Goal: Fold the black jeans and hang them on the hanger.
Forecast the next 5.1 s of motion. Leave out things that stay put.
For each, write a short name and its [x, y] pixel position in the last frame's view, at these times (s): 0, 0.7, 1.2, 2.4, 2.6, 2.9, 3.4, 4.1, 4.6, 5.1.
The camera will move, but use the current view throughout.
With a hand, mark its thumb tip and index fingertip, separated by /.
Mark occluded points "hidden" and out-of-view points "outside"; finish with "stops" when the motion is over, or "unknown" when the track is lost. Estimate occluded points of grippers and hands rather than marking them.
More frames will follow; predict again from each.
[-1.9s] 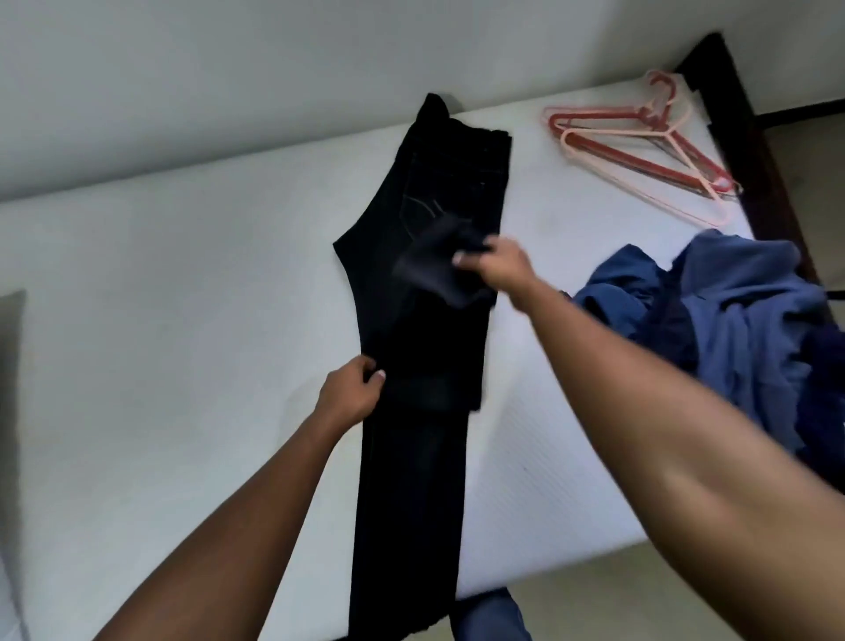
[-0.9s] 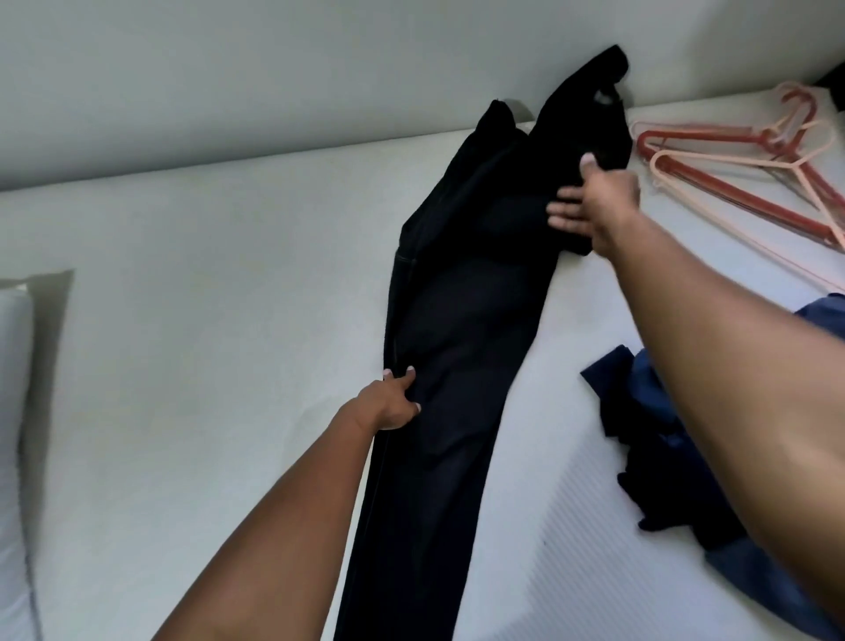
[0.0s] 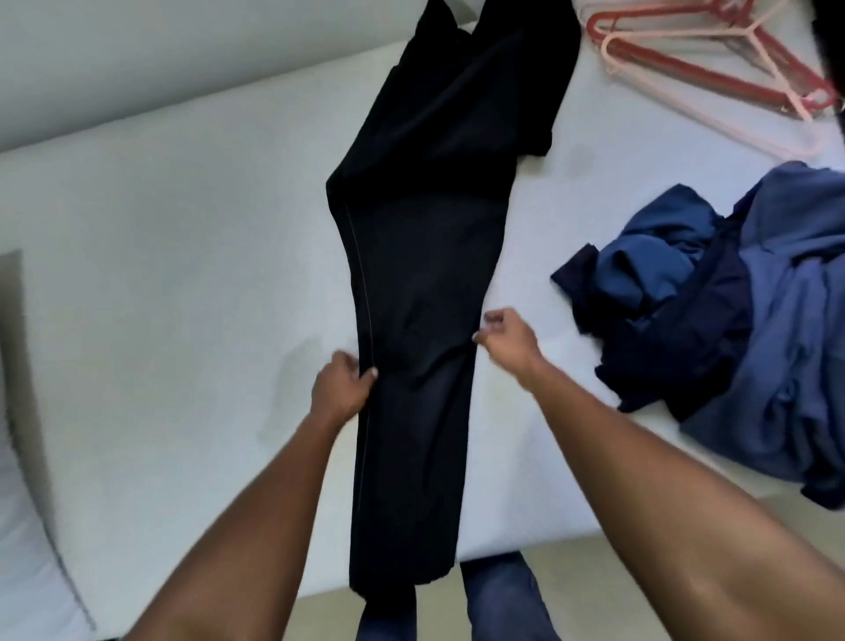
black jeans: [425, 264] [437, 288] [416, 248] [416, 248] [416, 248] [416, 248] [416, 248] [432, 285] stops
light pink plastic hanger: [726, 73] [726, 73] [726, 73] [727, 66] [728, 65] [757, 72] [513, 334] [408, 472] [415, 452] [415, 452]
left hand: [374, 372]/[354, 371] [353, 573]/[357, 567] [347, 611]/[349, 612] [635, 246]/[618, 212] [632, 243]/[619, 213] [639, 240]/[612, 213] [380, 474]/[374, 453] [356, 587]/[348, 578] [358, 600]/[374, 584] [354, 461]/[358, 457]
right hand: [472, 338]/[484, 326] [439, 566]/[449, 568] outside/[489, 622] [747, 146]/[748, 128] [764, 133]/[756, 132] [824, 149]/[808, 139] [604, 416]/[586, 415] [460, 531]/[458, 515] [415, 614]/[440, 591] [460, 476]/[466, 469]

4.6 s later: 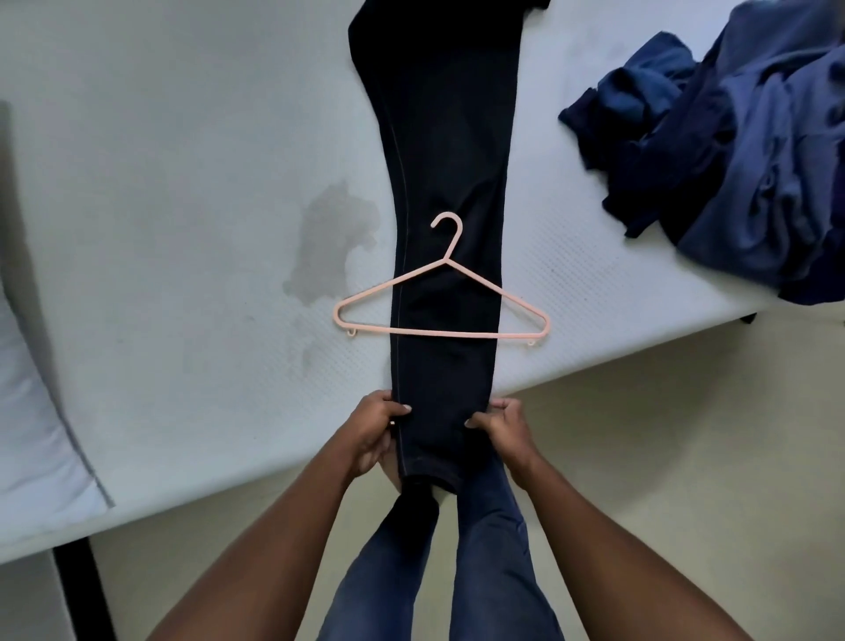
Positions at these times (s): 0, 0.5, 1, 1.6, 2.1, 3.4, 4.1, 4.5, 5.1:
black jeans: [446, 159] [442, 168] [442, 184] [443, 185] [443, 163] [443, 148] [443, 83] [441, 88] [446, 77]
light pink plastic hanger: [444, 296] [444, 296] [444, 296] [454, 284] [465, 317] [448, 286] stops
left hand: [407, 412]/[420, 401] [394, 278]/[398, 275] [420, 280]/[393, 261] [401, 299]/[404, 284] [401, 329]/[409, 315] [425, 263]/[408, 252] [422, 54]/[400, 57] [425, 62]/[421, 48] [428, 40]/[413, 36]
right hand: [463, 424]/[480, 413] [496, 287]/[498, 289] [479, 306]/[471, 276] [469, 317]/[451, 281] [473, 361]/[457, 309] [489, 270]/[504, 261] [500, 54]/[502, 76] [489, 49]/[500, 64] [490, 17]/[509, 31]

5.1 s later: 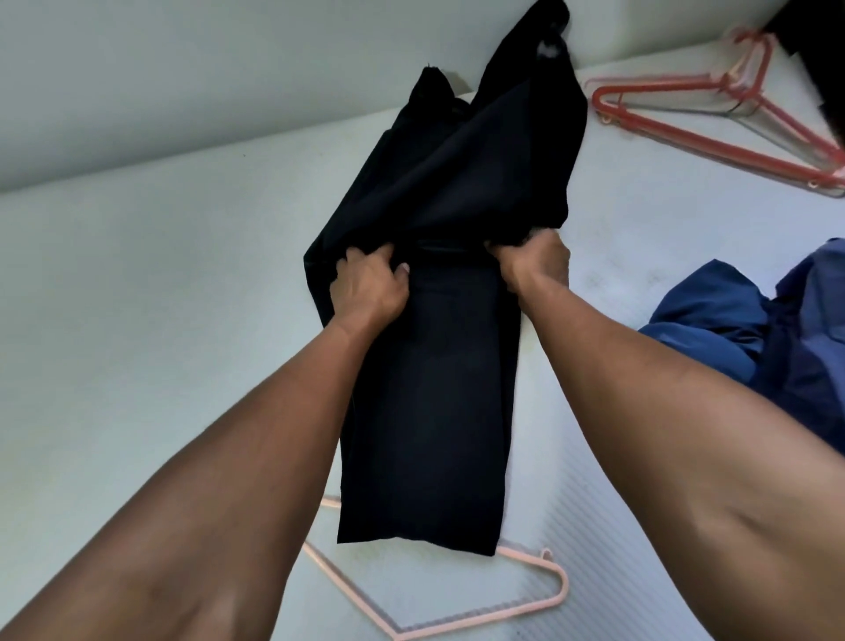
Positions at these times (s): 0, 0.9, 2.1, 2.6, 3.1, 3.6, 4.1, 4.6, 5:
black jeans: [433, 284] [426, 296] [426, 290] [436, 275] [436, 281] [452, 290] [452, 302] [435, 310] [431, 316]
left hand: [404, 264]/[389, 250] [275, 543]/[287, 528] [378, 497]/[385, 486] [452, 348]/[468, 290] [463, 357]/[470, 306] [368, 247]/[357, 235] [402, 372]/[407, 359] [387, 439]/[380, 426] [363, 490]/[360, 479]
right hand: [485, 235]/[511, 244] [537, 520]/[533, 526] [487, 537]/[488, 497] [516, 280]/[524, 258] [511, 231]/[517, 238] [518, 303]/[528, 305] [531, 349]/[523, 357] [501, 432]/[500, 441] [499, 492]/[504, 502]

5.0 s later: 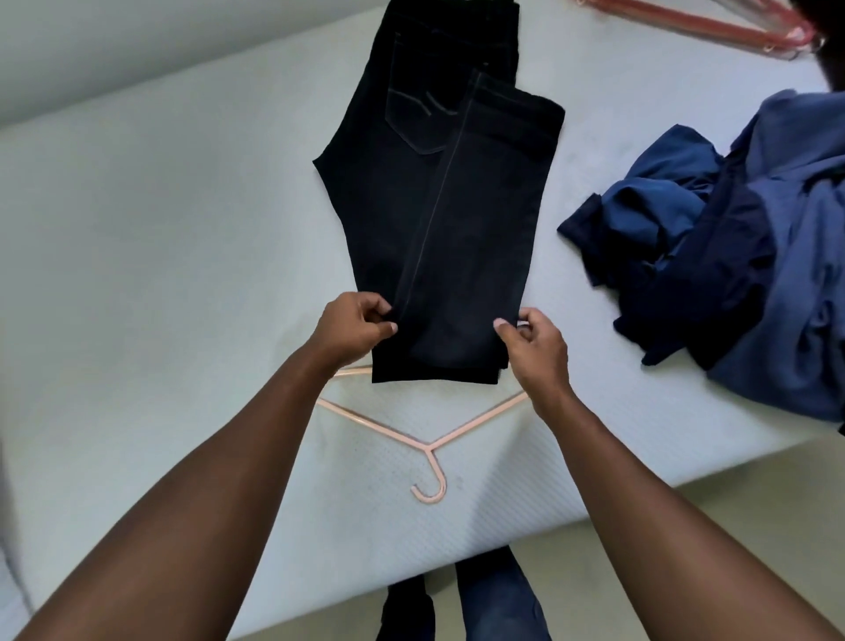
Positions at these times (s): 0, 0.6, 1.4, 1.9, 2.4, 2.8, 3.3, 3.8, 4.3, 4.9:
black jeans: [433, 198] [433, 224] [428, 249] [426, 250] [423, 254] [419, 261] [425, 279] [430, 320] [429, 309] [429, 299]
left hand: [392, 330]/[389, 322] [379, 399]/[373, 398] [393, 409]/[393, 406] [409, 435]/[413, 454] [409, 459]/[414, 452] [373, 442]/[355, 431] [382, 530]/[375, 533] [376, 524]/[364, 517] [384, 546]/[372, 564] [379, 441]/[374, 453]
right hand: [500, 322]/[505, 331] [486, 414]/[498, 421] [486, 337]/[507, 349] [493, 325]/[491, 306] [437, 436]/[424, 439] [426, 442]/[430, 454] [466, 450]/[443, 441] [480, 502]/[492, 499] [493, 523]/[499, 531] [508, 473]/[505, 481]

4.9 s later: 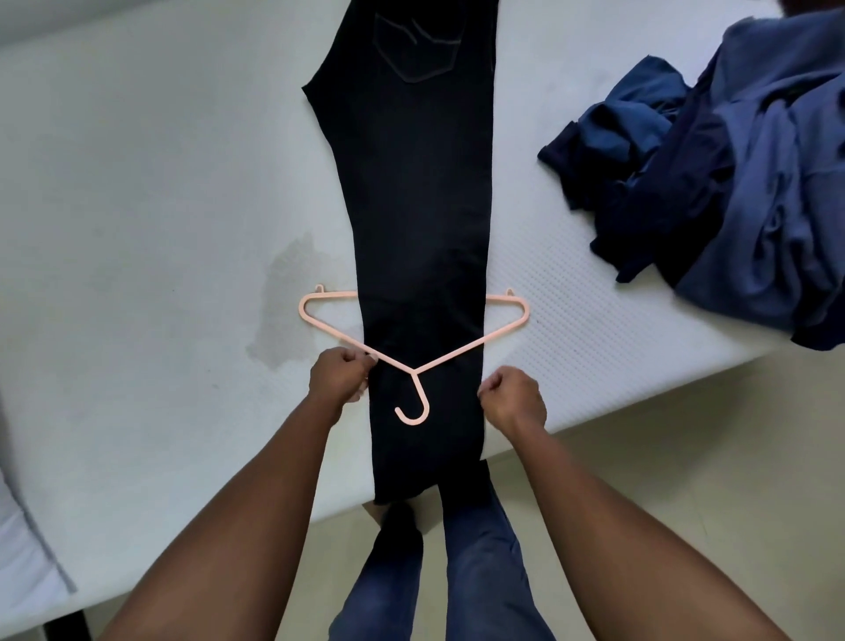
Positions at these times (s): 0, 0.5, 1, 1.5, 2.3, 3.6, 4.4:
black jeans: [416, 218] [416, 218] [416, 218] [417, 238] outside hidden hidden
light pink plastic hanger: [415, 337] [415, 337] [418, 338] [398, 287] hidden hidden hidden
left hand: [371, 356]/[367, 368] [369, 389]/[363, 396] [356, 406]/[348, 392] [272, 356]/[274, 341] unknown
right hand: [494, 384]/[491, 391] [491, 400]/[495, 405] [439, 433]/[432, 418] [463, 291]/[444, 301] unknown

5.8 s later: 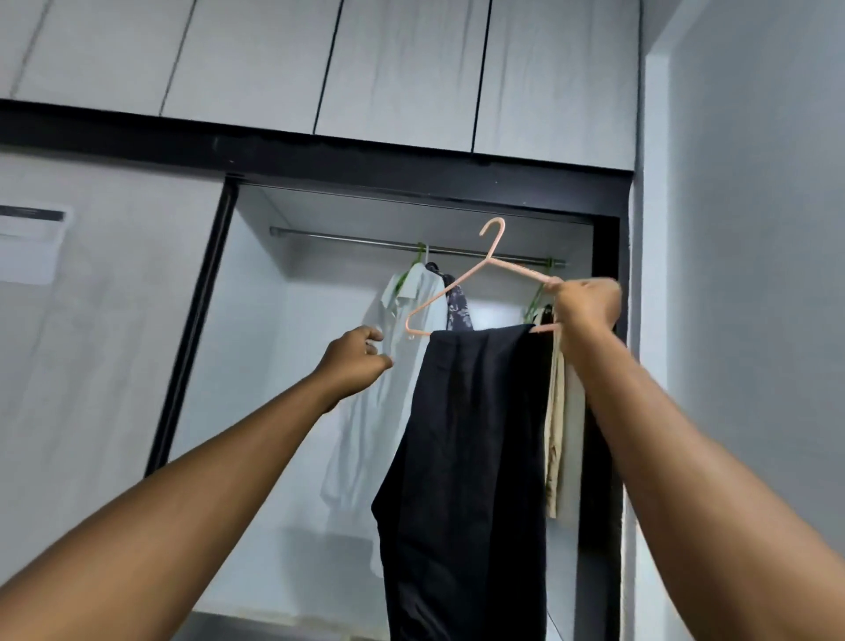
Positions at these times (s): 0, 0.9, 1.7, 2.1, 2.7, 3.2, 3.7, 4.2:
black jeans: [469, 482] [553, 421] [528, 375] [547, 381] [532, 386] [539, 361] stops
light pink plastic hanger: [486, 293] [551, 294] [530, 274] [550, 284] [541, 284] [539, 295] stops
navy floral shirt: [457, 311] [457, 311] [457, 311] [457, 311] [457, 311] [438, 374] [356, 363] [347, 359]
left hand: [389, 357]/[382, 338] [533, 335]/[527, 335] [523, 304]/[521, 310] [541, 340]/[536, 327] [521, 338]/[519, 330] [423, 320]/[425, 300] [372, 307]/[380, 292] [373, 309]/[384, 295]
right hand: [545, 277]/[553, 288] [596, 287]/[601, 289] [549, 272]/[551, 273] [551, 288]/[558, 287] [535, 296]/[546, 291] [428, 299]/[426, 285] [396, 310]/[412, 297] [396, 297]/[398, 301]

